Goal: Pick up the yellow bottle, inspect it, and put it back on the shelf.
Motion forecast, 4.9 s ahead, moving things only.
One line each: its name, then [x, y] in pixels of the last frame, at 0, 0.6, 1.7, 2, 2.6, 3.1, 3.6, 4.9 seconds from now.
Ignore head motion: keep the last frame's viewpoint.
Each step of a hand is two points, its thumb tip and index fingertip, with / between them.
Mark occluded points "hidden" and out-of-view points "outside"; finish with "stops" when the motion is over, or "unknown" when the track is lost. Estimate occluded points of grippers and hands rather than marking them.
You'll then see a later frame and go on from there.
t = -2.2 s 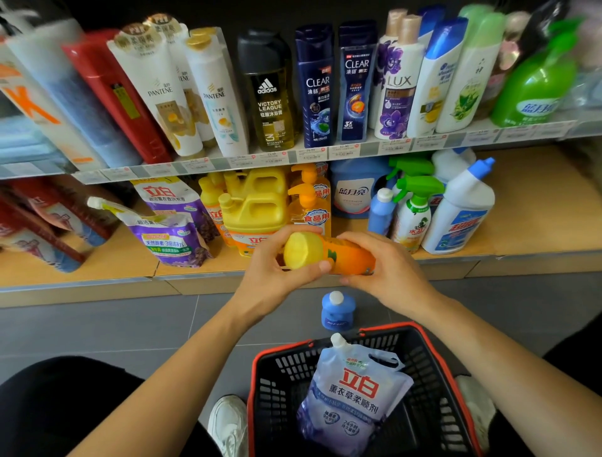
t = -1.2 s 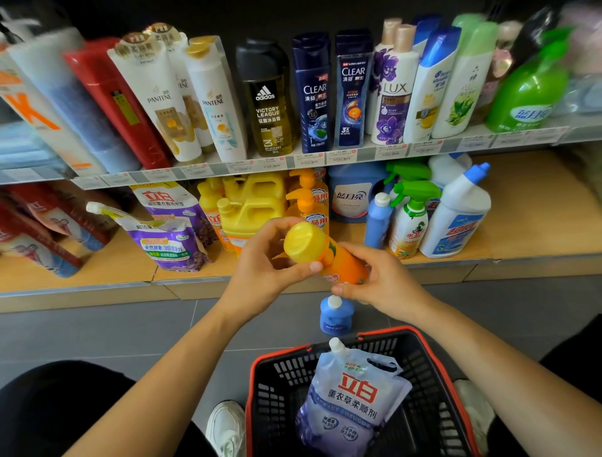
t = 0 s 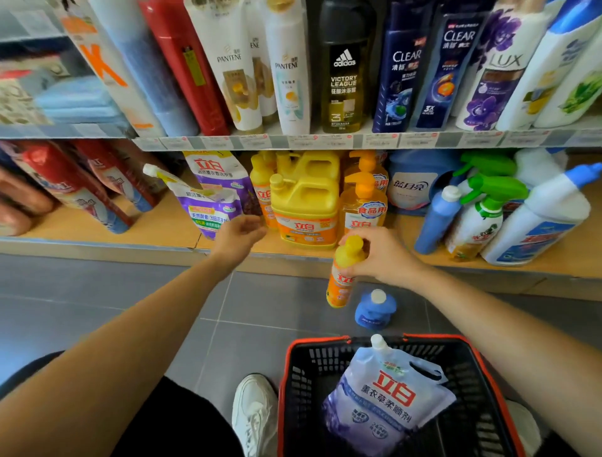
yellow dish soap bottle with orange label: [344, 273] [339, 295] [340, 304] stops
yellow dish soap bottle with orange label: [263, 190] [262, 190] [257, 217] [255, 221] [337, 277] [340, 276] [333, 272] [379, 298]
left hand: [266, 228]/[261, 220] [271, 201]/[263, 192] [270, 230]/[255, 208] [268, 228]/[257, 202] [322, 242]/[327, 237] [327, 252]/[317, 230] [327, 242]/[310, 221] [352, 270]/[342, 255]
right hand: [338, 273]/[340, 249] [332, 299]/[329, 277] [300, 234]/[295, 192] [297, 228]/[297, 192] [355, 322]/[359, 292] [358, 315]/[349, 297] [362, 303]/[349, 293] [368, 308]/[382, 261]

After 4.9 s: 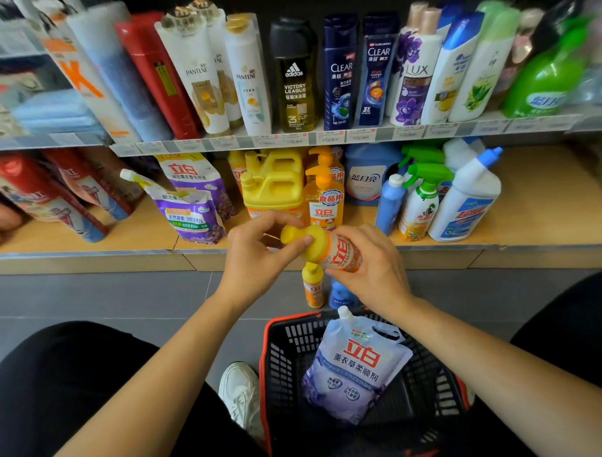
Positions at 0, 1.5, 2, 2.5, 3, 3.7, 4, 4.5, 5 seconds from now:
yellow dish soap bottle with orange label: [325, 248] [326, 269] [318, 280] [320, 279] [337, 242] [325, 244] [328, 242] [327, 247] [332, 240]
left hand: [307, 235]/[299, 224] [288, 223]/[295, 195] [288, 220]/[301, 209] [295, 224]/[306, 207] [318, 276]/[319, 241] [319, 257]/[305, 224] [319, 245]/[311, 208] [309, 237]/[310, 221] [311, 242]/[303, 212]
right hand: [326, 271]/[334, 232] [326, 271]/[313, 240] [310, 287]/[306, 254] [312, 281]/[308, 247] [338, 240]/[336, 223] [332, 267]/[335, 221] [330, 272]/[327, 225] [330, 269]/[329, 224] [331, 268]/[333, 224]

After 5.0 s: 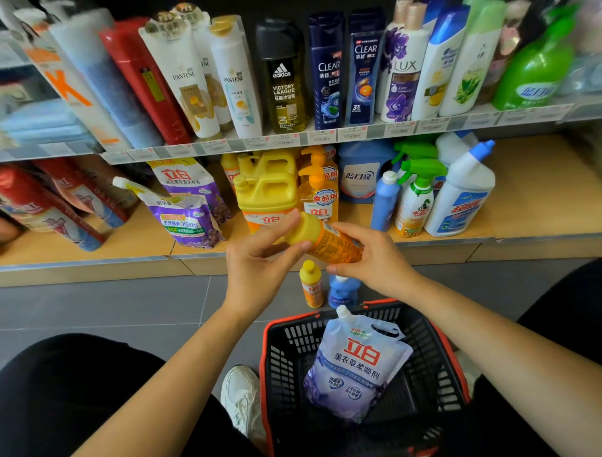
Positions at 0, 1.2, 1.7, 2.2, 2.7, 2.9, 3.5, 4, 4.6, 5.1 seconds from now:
yellow dish soap bottle with orange label: [325, 240] [331, 249] [323, 231] [250, 273] [268, 284] [268, 282] [262, 278] stops
yellow dish soap bottle with orange label: [229, 171] [229, 171] [229, 171] [229, 171] [229, 171] [229, 171] [220, 176] [228, 179] [225, 183] [217, 201]
left hand: [304, 243]/[294, 214] [301, 252]/[306, 239] [306, 278]/[299, 258] [259, 255]/[248, 241] [277, 283]/[268, 269] [279, 282]/[268, 269] [234, 192]/[225, 184] [241, 190]/[230, 182] [245, 202]/[230, 193] [237, 225]/[219, 215]
right hand: [326, 268]/[327, 224] [326, 251]/[330, 221] [330, 229]/[330, 227] [312, 226]/[314, 205] [273, 213]/[261, 176] [270, 214]/[259, 177] [261, 201]/[265, 173] stops

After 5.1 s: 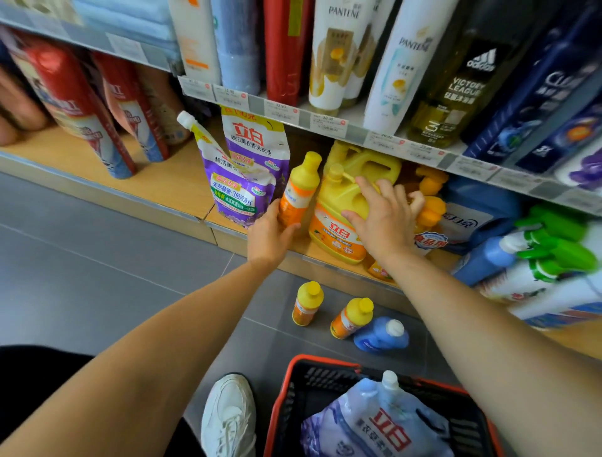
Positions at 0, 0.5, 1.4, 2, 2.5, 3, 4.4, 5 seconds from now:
yellow dish soap bottle with orange label: [298, 193] [358, 247] outside outside outside outside [493, 361] [535, 380]
left hand: [299, 222]/[281, 201] [313, 271]/[313, 223] [414, 426]/[437, 364] [468, 432]/[461, 349] [460, 427]/[450, 367] [454, 417]/[447, 366] [415, 306]/[410, 272] [408, 341]/[403, 282]
right hand: [346, 210]/[361, 178] [369, 239]/[377, 197] [538, 432]/[534, 392] [522, 357]/[520, 348] [558, 376]/[546, 329] [541, 356]/[527, 316] [413, 400]/[419, 335] [479, 349]/[508, 300]

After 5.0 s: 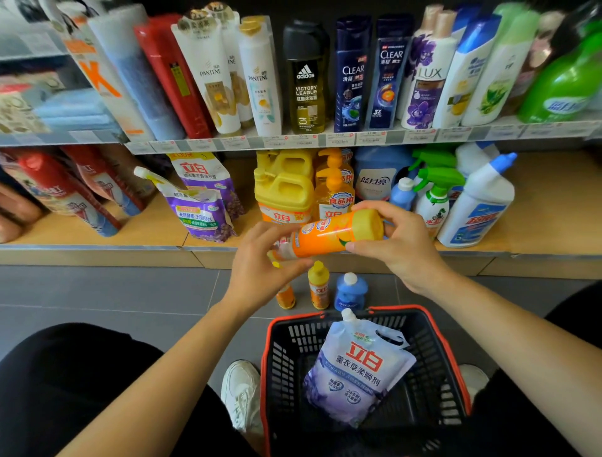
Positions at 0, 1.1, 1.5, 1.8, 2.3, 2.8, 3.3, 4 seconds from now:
yellow dish soap bottle with orange label: [327, 236] [326, 258] [313, 244] [313, 245] [326, 268] [300, 243] [297, 237] [301, 235]
left hand: [311, 262]/[298, 226] [327, 279]/[316, 240] [321, 271]/[305, 232] [324, 274]/[308, 234] [329, 285]/[326, 248] [300, 243]/[301, 229] [274, 216]/[271, 214] [263, 224]/[252, 218]
right hand: [346, 248]/[352, 211] [337, 238]/[331, 230] [333, 248]/[323, 215] [334, 245]/[326, 227] [352, 223]/[348, 207] [320, 299]/[325, 258] [326, 261]/[321, 247] [334, 259]/[344, 234]

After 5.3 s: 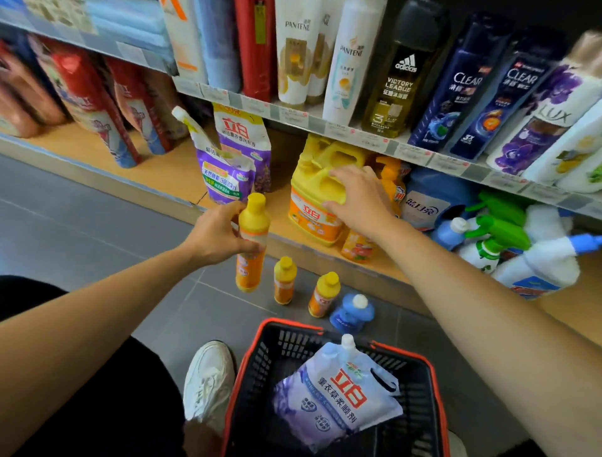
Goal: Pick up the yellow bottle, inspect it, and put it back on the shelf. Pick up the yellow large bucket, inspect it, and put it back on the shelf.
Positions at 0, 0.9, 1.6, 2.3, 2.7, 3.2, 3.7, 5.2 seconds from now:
yellow dish soap bottle with orange label: [251, 243] [262, 270] [264, 319] stops
large yellow detergent jug with handle: [318, 203] [311, 197] [344, 234] [376, 295] [383, 320] [376, 326] [375, 312] [387, 311]
left hand: [263, 245]/[253, 216] [277, 274]/[262, 238] [323, 238]/[321, 190] [343, 256]/[338, 218] [332, 235]/[343, 219] [337, 238]/[346, 220] [329, 232]/[330, 207] [320, 213]/[340, 199]
right hand: [322, 202]/[331, 170] [323, 178]/[331, 173] [366, 185]/[357, 167] [379, 297]/[395, 251] [392, 319]/[391, 275] [395, 324]/[377, 277] [362, 319]/[396, 269] [406, 298]/[398, 260]

